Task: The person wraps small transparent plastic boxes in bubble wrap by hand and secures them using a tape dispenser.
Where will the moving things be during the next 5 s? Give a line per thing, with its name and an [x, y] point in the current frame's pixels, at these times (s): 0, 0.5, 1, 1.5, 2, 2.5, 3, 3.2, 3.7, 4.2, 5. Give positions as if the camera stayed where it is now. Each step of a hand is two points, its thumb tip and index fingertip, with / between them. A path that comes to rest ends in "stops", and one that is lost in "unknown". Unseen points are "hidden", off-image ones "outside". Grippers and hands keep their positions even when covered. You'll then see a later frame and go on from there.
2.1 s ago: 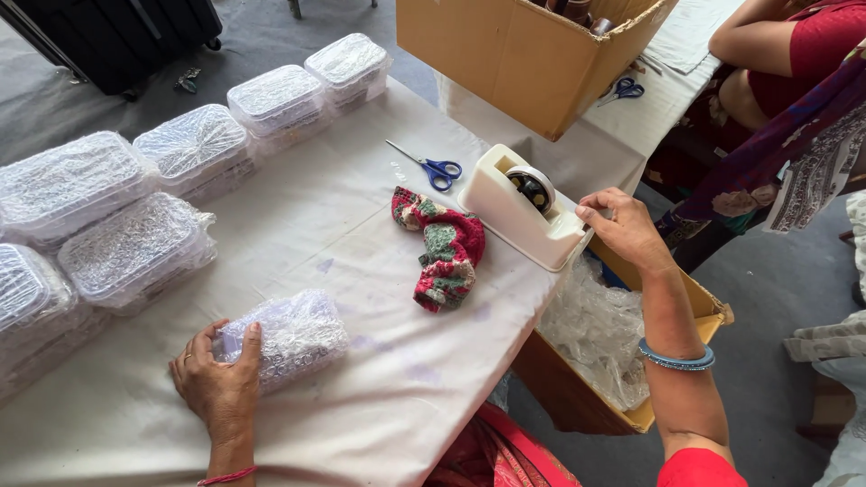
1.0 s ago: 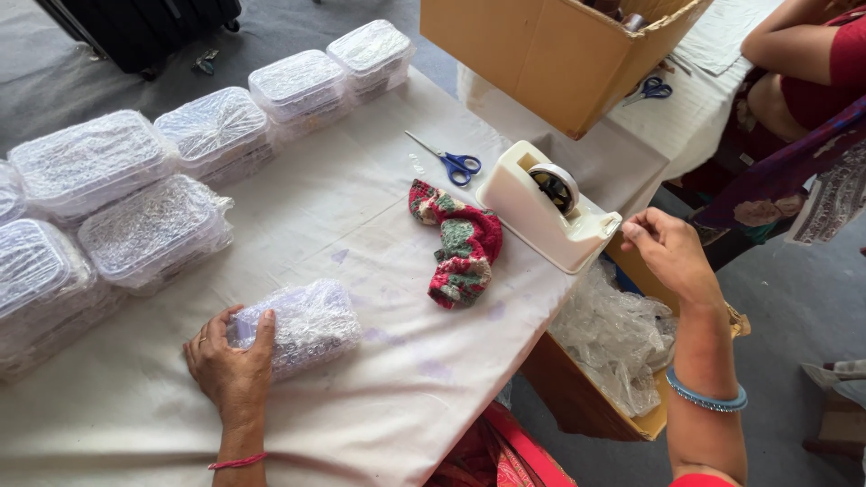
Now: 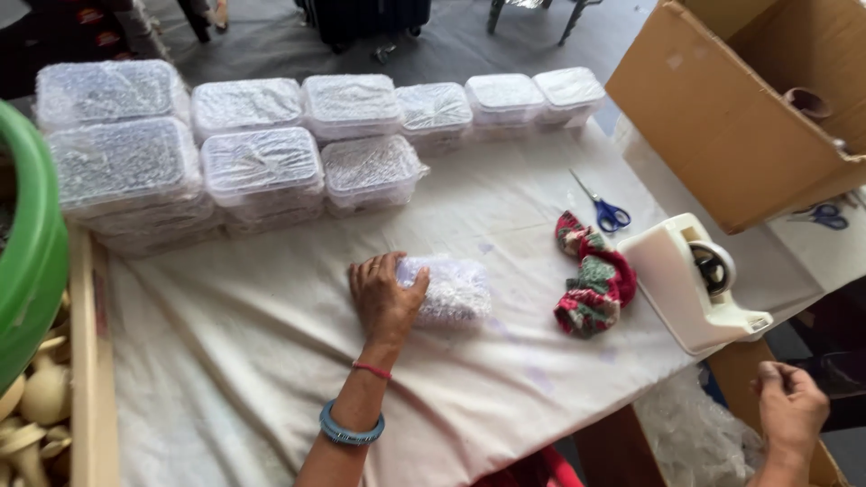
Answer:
left hand: [426, 270]/[403, 255] [425, 270]/[402, 256] [428, 269]/[405, 255] [429, 270]/[405, 255] [430, 269]/[406, 255] [430, 270]/[404, 255] [430, 269]/[406, 255] [428, 269]/[406, 254] [427, 274]/[405, 257] [447, 282]/[441, 242] [447, 288]/[460, 274]
right hand: [759, 360]/[758, 362] [468, 250]/[467, 255] [448, 238]/[449, 240] [446, 248]/[449, 247] [453, 255]/[453, 251] [450, 262]/[453, 256] [459, 273]/[476, 267] [488, 251]/[497, 251] [463, 258]/[464, 248] [462, 264]/[462, 263] [568, 298]/[566, 277]

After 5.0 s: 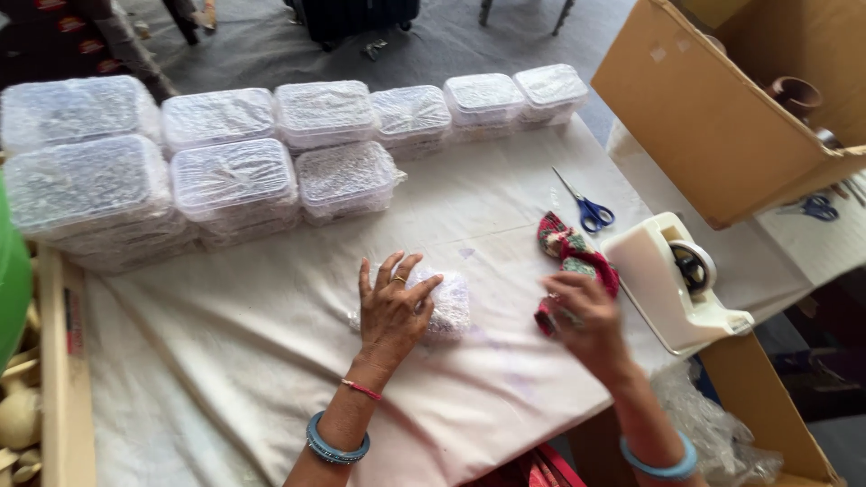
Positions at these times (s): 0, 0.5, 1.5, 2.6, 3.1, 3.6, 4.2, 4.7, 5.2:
right hand: [548, 303]/[545, 283] [727, 304]/[729, 295] [713, 300]/[713, 299] [744, 335]/[746, 340] [737, 334]/[731, 338] [726, 329]/[719, 333] [726, 333]/[718, 338] [606, 316]/[599, 317] [453, 258]/[452, 264]

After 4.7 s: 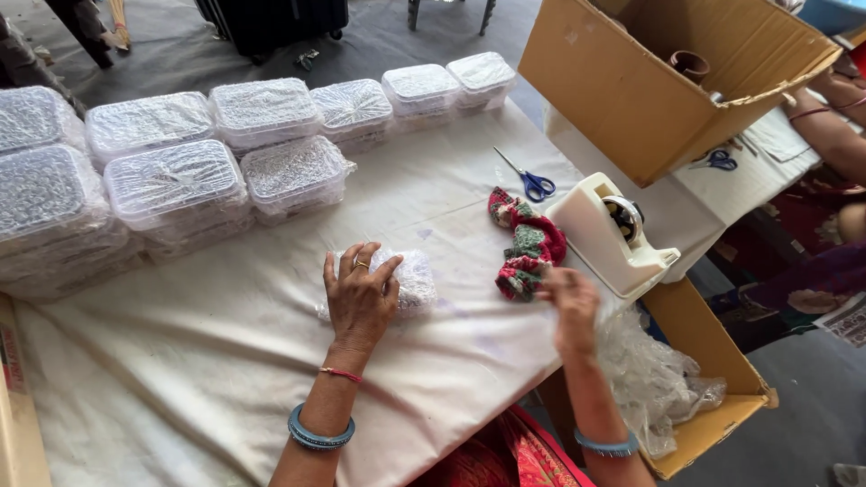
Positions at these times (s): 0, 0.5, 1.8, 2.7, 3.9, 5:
small bubble-wrapped clear plastic box: [384, 285] [380, 286] [381, 283] [379, 285] [384, 289] [380, 249]
left hand: [390, 276]/[398, 260] [393, 278]/[399, 259] [393, 278]/[396, 259] [386, 278]/[388, 256] [353, 264]/[348, 245] [374, 267]/[319, 229]
right hand: [558, 274]/[553, 276] [412, 241]/[412, 248] [399, 248]/[404, 248] [399, 252]/[407, 249] [400, 259]/[408, 257] [399, 246]/[393, 208]

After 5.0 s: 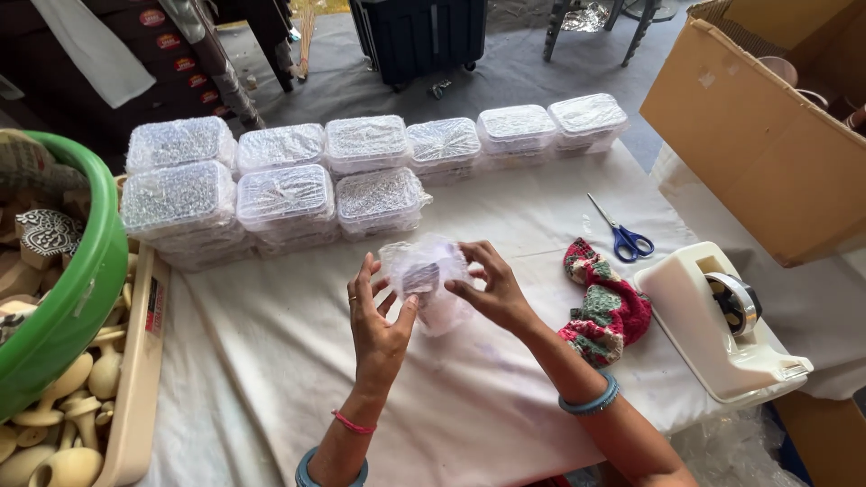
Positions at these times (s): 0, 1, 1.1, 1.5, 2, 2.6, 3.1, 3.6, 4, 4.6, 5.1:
small bubble-wrapped clear plastic box: [426, 283] [442, 284] [442, 285] [445, 289] [446, 291] [445, 293] [447, 292] [447, 294] [447, 292] stops
left hand: [415, 299]/[373, 255] [434, 278]/[428, 250] [436, 279]/[430, 251] [438, 278]/[437, 261] [434, 281]/[439, 262] [434, 282]/[440, 264] [434, 284]/[434, 263] [440, 287]/[444, 267] [438, 285]/[441, 265] [447, 286]/[438, 263] [443, 289]/[432, 260]
right hand: [446, 283]/[450, 245] [493, 271]/[467, 241] [487, 274]/[465, 245] [464, 278]/[458, 261] [460, 277]/[458, 249] [452, 282]/[454, 251] [453, 280]/[452, 249] [468, 271]/[461, 241] [479, 282]/[461, 259] [481, 269]/[485, 261] [457, 295]/[466, 291]

